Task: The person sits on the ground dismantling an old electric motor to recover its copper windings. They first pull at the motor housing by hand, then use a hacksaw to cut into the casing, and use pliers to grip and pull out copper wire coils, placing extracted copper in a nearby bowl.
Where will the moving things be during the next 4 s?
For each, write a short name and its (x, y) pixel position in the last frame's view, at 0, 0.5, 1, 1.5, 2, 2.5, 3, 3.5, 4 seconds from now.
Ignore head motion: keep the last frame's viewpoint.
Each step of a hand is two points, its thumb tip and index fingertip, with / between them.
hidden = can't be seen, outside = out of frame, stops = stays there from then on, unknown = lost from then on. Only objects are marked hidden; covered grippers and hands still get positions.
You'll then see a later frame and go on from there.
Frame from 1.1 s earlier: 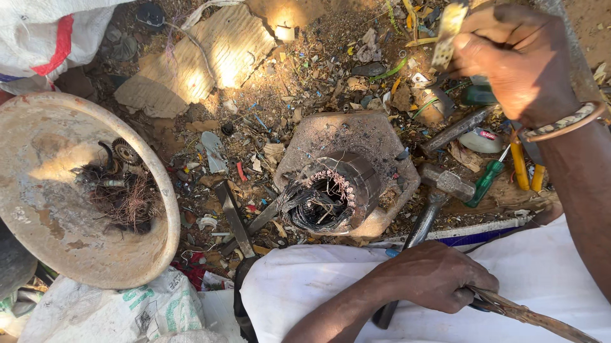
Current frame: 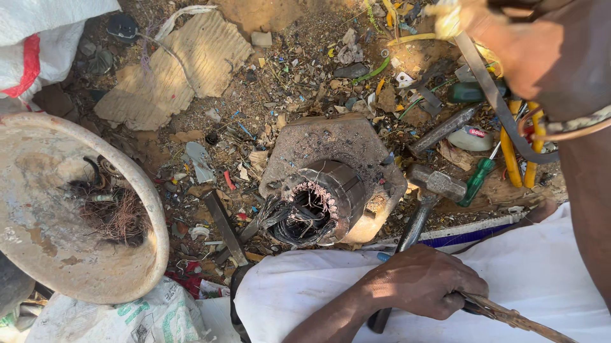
rusty long pliers with blue-green handles: (508, 316) (513, 313) (532, 291) (561, 213) (466, 208) hidden hidden hidden (538, 275)
small yellowish perforated strip: (447, 19) (435, 19) (459, 69) (477, 216) (477, 183) (470, 202) hidden hidden hidden
left hand: (452, 302)/(483, 296) (462, 300)/(494, 294) (474, 288)/(504, 276) (484, 242)/(484, 201) (477, 229)/(481, 204) (472, 225)/(474, 209) (497, 206)/(489, 196) (518, 211)/(517, 190) (510, 289)/(507, 270)
right hand: (480, 30)/(477, 17) (459, 34)/(460, 21) (490, 77)/(492, 52) (493, 220)/(491, 200) (506, 188)/(507, 167) (486, 197)/(493, 176) (474, 160)/(481, 116) (384, 237)/(362, 197) (547, 110)/(524, 82)

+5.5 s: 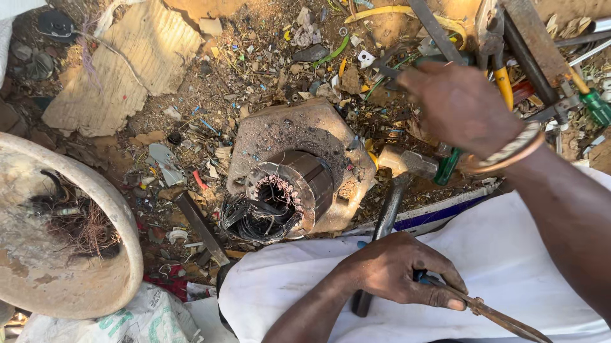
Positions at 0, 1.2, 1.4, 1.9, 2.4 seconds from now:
right hand: (434, 106)/(416, 94) (382, 130)/(390, 121) (394, 109)/(394, 106) (421, 87)/(410, 71) (437, 133)/(429, 127)

